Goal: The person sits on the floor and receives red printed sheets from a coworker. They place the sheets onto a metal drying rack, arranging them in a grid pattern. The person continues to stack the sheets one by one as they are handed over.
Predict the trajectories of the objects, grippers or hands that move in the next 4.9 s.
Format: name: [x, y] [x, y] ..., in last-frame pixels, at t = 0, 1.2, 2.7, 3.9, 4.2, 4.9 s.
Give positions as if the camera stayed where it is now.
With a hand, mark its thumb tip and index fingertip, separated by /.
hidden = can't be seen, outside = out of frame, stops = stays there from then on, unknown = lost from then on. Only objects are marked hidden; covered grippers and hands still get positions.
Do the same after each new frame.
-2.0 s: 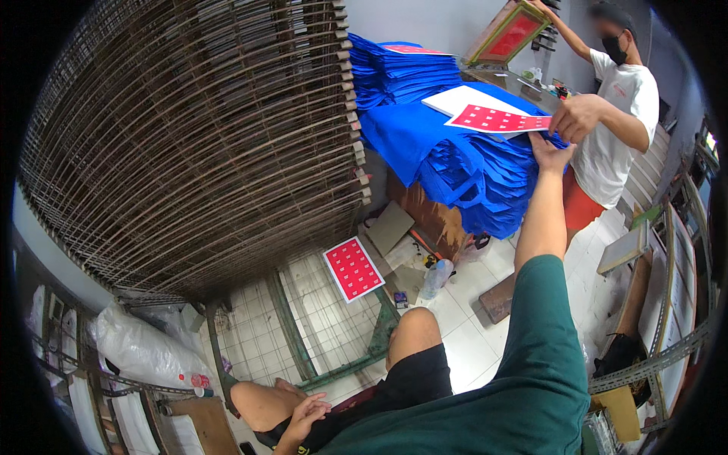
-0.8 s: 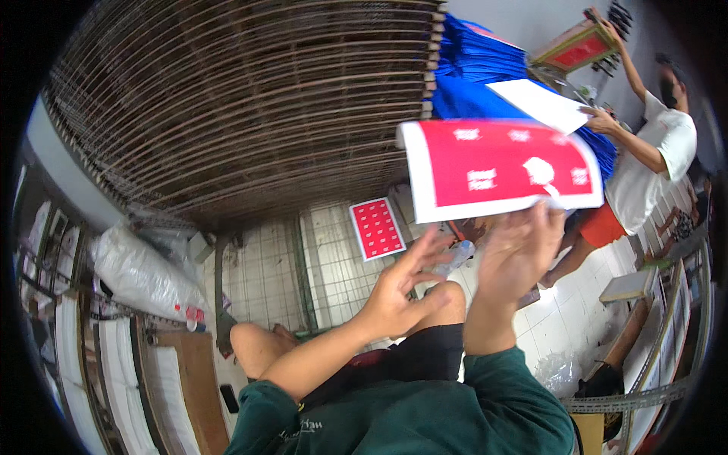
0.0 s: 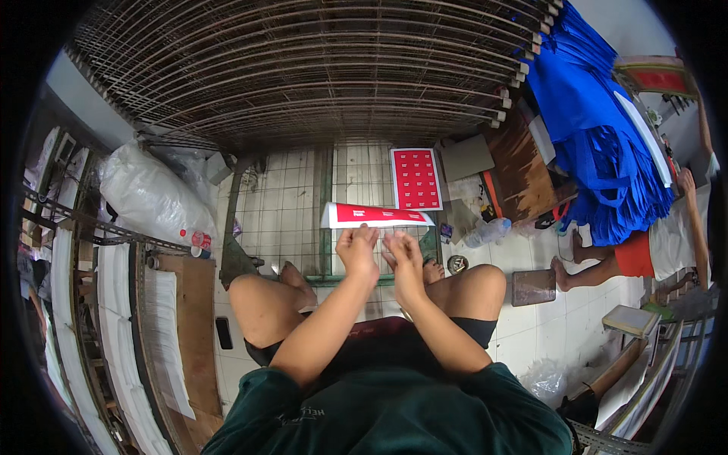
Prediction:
red printed sheet: [378, 215] [356, 199] [369, 183] stops
left hand: [365, 226]/[363, 225] [343, 233]/[336, 227] [361, 220]/[352, 217] [360, 220]/[352, 216] [361, 220]/[352, 217] [356, 264]/[352, 262]
right hand: [396, 240]/[396, 235] [482, 261]/[486, 261] [481, 266]/[485, 264] [483, 259]/[487, 263] [482, 257]/[486, 262] [471, 261]/[476, 257]

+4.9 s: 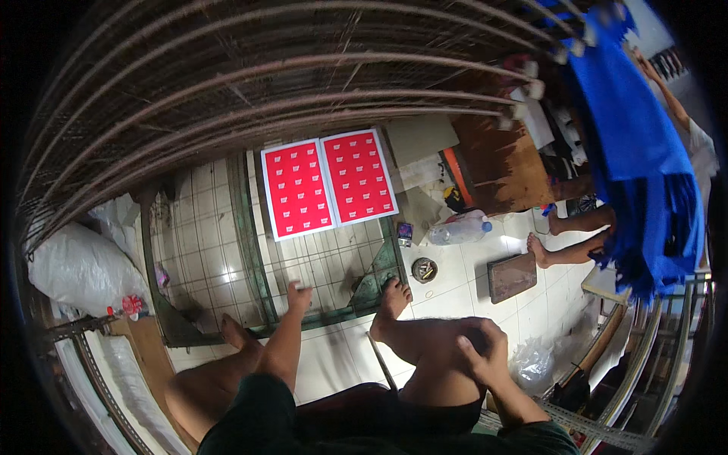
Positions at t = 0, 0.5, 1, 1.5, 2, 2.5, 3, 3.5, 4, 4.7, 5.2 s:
left hand: [306, 288]/[302, 284] [292, 295]/[281, 281] [323, 398]/[319, 375] [339, 394]/[330, 364] [333, 384]/[323, 355] [338, 409]/[330, 382] [327, 391]/[314, 366] [331, 391]/[317, 365] [332, 391]/[318, 365] [324, 387]/[309, 363] [323, 389]/[309, 364]
right hand: [460, 340]/[465, 327] [426, 337]/[435, 319] [428, 327]/[439, 310] [426, 330]/[436, 311] [450, 356]/[456, 333] [707, 262]/[703, 237] unknown

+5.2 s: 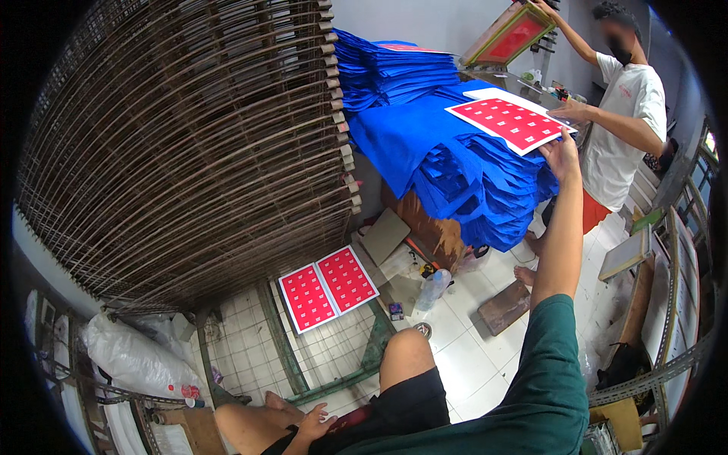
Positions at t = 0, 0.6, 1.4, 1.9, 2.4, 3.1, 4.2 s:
red printed sheet: [508, 122] [526, 62] [235, 360] [236, 341] [240, 312] [267, 315] [266, 315]
left hand: [337, 420]/[325, 405] [353, 392]/[343, 369] [262, 375]/[257, 365] [237, 341]/[234, 338] [247, 328]/[244, 326] [277, 345]/[272, 349] [281, 346]/[275, 349]
right hand: [563, 125]/[548, 123] [575, 89]/[574, 75] [286, 355]/[290, 336] [352, 352]/[354, 344] [411, 305]/[416, 297] [396, 304]/[404, 307] [393, 302]/[405, 304]

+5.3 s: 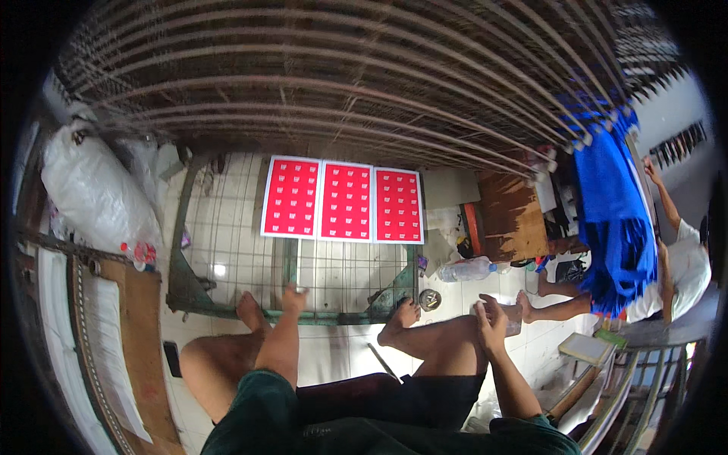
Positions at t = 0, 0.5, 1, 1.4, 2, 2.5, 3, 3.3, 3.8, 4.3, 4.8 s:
red printed sheet: hidden hidden hidden hidden hidden hidden hidden hidden [701, 276] [701, 252] hidden
blue fabric tote bag: [606, 176] [606, 176] [606, 176] [606, 176] [606, 176] [623, 187] [646, 187] [637, 176] [637, 176] [637, 176] hidden
left hand: [309, 291]/[295, 286] [302, 338]/[290, 322] [342, 327]/[338, 318] [356, 364]/[351, 362] [331, 350]/[343, 339] [340, 352]/[343, 330] [329, 352]/[328, 331] [333, 354]/[333, 331] [336, 353]/[336, 331] [349, 355]/[349, 334] [593, 436]/[629, 375]
right hand: [479, 304]/[481, 297] [465, 311]/[467, 299] [489, 324]/[483, 312] [650, 321]/[645, 297] [630, 231]/[635, 225] [627, 182]/[625, 174] [649, 196]/[639, 194] [662, 277]/[658, 244] [665, 234]/[660, 226] [670, 217]/[671, 212] unknown

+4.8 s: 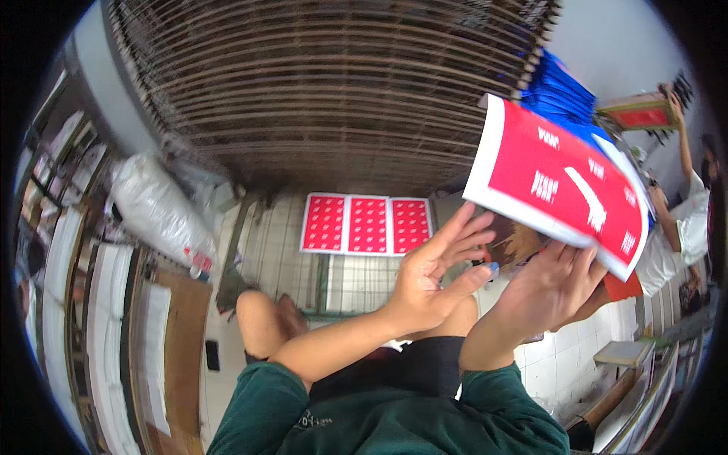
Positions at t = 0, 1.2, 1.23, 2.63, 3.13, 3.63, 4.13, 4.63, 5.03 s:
red printed sheet: [560, 185] [252, 211] [253, 210] [278, 223] stops
left hand: [486, 276]/[466, 202] [247, 210]/[245, 207] [248, 209]/[246, 206] [278, 256]/[270, 256] [278, 257]/[269, 257] [280, 278]/[264, 276] [252, 330]/[238, 323] [335, 328]/[330, 304] [356, 343]/[354, 320]
right hand: [597, 255]/[616, 229] [351, 313]/[356, 303] [357, 312]/[361, 303] [396, 321]/[399, 322] [392, 317]/[396, 321] [382, 309]/[386, 309] [373, 308]/[374, 300] [359, 306]/[360, 295] [367, 305]/[369, 293]

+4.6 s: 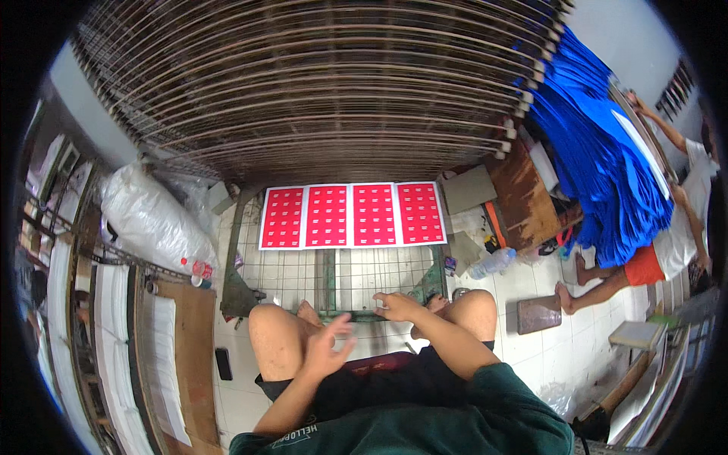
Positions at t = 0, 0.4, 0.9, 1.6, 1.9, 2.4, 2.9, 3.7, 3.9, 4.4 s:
left hand: [350, 343]/[342, 317] [374, 352]/[371, 326] [374, 352]/[370, 327] [370, 348]/[365, 324] [367, 348]/[362, 324] [363, 346]/[357, 324] stops
right hand: [375, 311]/[376, 297] [383, 309]/[384, 295] [382, 309]/[383, 295] [385, 296]/[381, 285] [509, 236]/[498, 210] [613, 168]/[622, 159] [611, 171]/[622, 161] [614, 173]/[625, 170] [613, 174]/[625, 169] [619, 172]/[628, 169]

